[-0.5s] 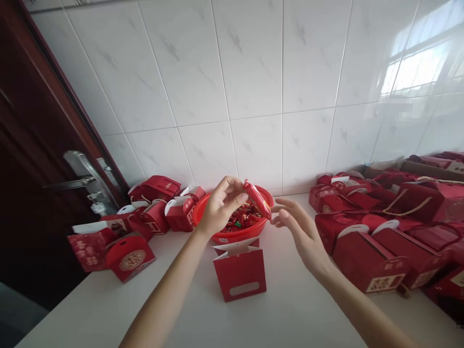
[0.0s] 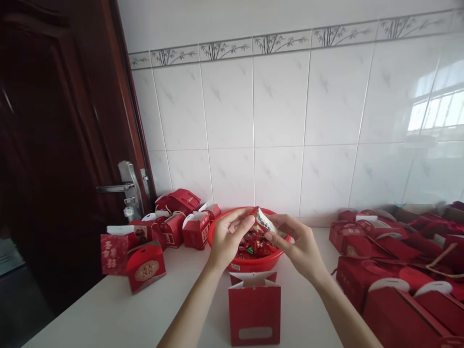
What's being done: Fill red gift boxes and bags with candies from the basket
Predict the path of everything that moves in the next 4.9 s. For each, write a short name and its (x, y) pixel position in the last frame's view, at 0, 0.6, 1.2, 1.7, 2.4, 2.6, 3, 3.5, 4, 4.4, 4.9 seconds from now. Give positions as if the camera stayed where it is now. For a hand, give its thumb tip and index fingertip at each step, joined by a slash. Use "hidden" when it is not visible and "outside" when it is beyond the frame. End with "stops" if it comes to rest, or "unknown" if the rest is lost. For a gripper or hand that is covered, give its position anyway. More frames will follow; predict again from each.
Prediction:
long white and red snack packet: (267, 223) (265, 223) (283, 216) (286, 215) (285, 216) (284, 215) (282, 218) (282, 218) (282, 220) (289, 218) (292, 216)
red candy packet with dotted pattern: hidden hidden hidden hidden hidden hidden (244, 229) (267, 222) (272, 220) (279, 213) (282, 212)
left hand: (255, 214)/(255, 209) (253, 213)/(254, 207) (254, 251)/(247, 243) (258, 239)/(248, 238) (250, 255)/(250, 251) (253, 247)/(248, 246) (251, 218)/(249, 226) (262, 222)/(262, 212) (273, 221)/(274, 210) (264, 225)/(265, 222) (256, 244)/(256, 240)
right hand: (266, 228)/(265, 222) (266, 230)/(261, 225) (283, 217)/(283, 216) (285, 216)/(284, 215) (284, 217)/(284, 215) (284, 216)/(283, 215) (280, 217)/(281, 217) (280, 216)/(281, 217) (279, 220)/(280, 219) (285, 215)/(288, 214) (288, 213)/(286, 209)

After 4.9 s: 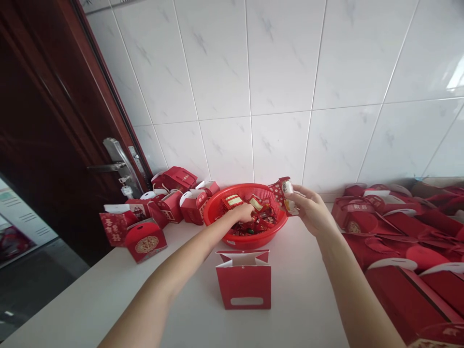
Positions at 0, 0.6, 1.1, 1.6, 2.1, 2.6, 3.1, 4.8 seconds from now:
long white and red snack packet: (289, 196) (290, 196) (285, 200) (277, 206) (281, 201) (286, 200) (288, 201) (298, 216)
red candy packet with gold lettering: hidden (252, 204) (255, 203) (265, 201) (270, 195) (276, 194) (277, 193) (281, 191)
left hand: (253, 222)/(253, 219) (254, 210)/(247, 210) (253, 207)/(252, 200) (261, 202)/(259, 197) (254, 202)/(254, 207) (238, 238)/(240, 236) (239, 238)/(244, 238) (228, 220)/(229, 218)
right hand: (284, 193)/(283, 189) (285, 192)/(286, 191) (280, 198)/(280, 196) (271, 204)/(272, 197) (272, 197)/(278, 193) (279, 195)/(282, 191) (279, 195)/(283, 191) (287, 190)/(296, 189)

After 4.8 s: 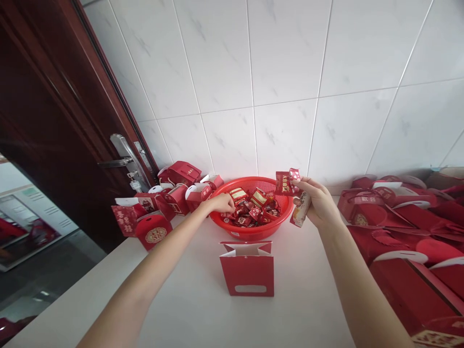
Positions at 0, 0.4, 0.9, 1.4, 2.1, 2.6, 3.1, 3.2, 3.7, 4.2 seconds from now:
left hand: (232, 213)/(232, 211) (229, 223)/(232, 220) (228, 203)/(237, 201) unknown

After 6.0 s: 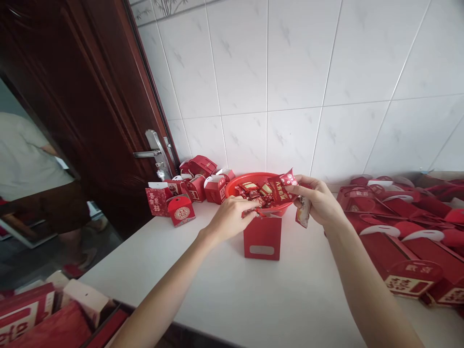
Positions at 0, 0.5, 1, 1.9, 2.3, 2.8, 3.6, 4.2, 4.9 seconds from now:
long white and red snack packet: (303, 211) (301, 213) (299, 216) hidden hidden hidden hidden (286, 204) (292, 207)
red candy packet with dotted pattern: hidden hidden hidden (280, 201) (276, 200) (272, 205) (271, 208) hidden hidden
red candy packet with gold lettering: (279, 189) (275, 192) (267, 201) (260, 205) (256, 208) stops
small pink spotted candy: (288, 179) (285, 182) (276, 193) (266, 200) hidden hidden hidden hidden hidden
left hand: (254, 211)/(262, 208) (254, 216)/(259, 218) (258, 219)/(261, 204) (263, 212)/(266, 211) (256, 210)/(263, 209) (252, 212)/(261, 210) stops
right hand: (285, 187)/(289, 188) (282, 189)/(285, 190) (274, 199)/(273, 196) (267, 206)/(268, 206) (267, 205)/(269, 203) (271, 210)/(264, 209) (273, 212)/(269, 214) (292, 190)/(280, 184) (296, 196)/(283, 181)

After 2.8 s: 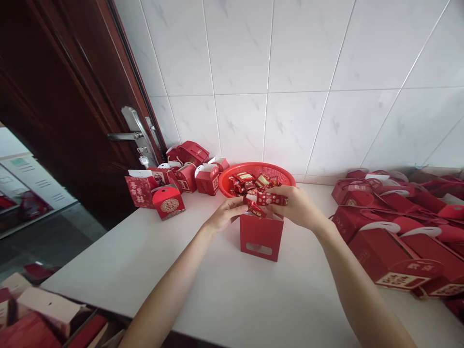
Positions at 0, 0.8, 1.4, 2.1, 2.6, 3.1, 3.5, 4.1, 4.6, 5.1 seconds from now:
long white and red snack packet: hidden hidden (290, 200) (297, 204) (297, 204) (291, 205) (300, 207) (282, 201) (282, 196) (288, 206)
right hand: (270, 205)/(262, 203) (272, 207)/(268, 209) (297, 184)/(283, 177) (302, 191)/(287, 173) (300, 192)/(288, 174) (293, 189)/(283, 176) (287, 186)/(278, 179) (264, 202)/(260, 202) (274, 204)/(265, 207) (266, 217)/(261, 222)

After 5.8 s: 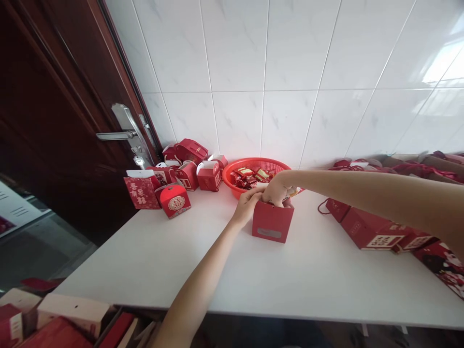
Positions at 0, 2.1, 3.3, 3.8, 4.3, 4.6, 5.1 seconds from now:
long white and red snack packet: (293, 191) hidden hidden hidden hidden (300, 180) (272, 181)

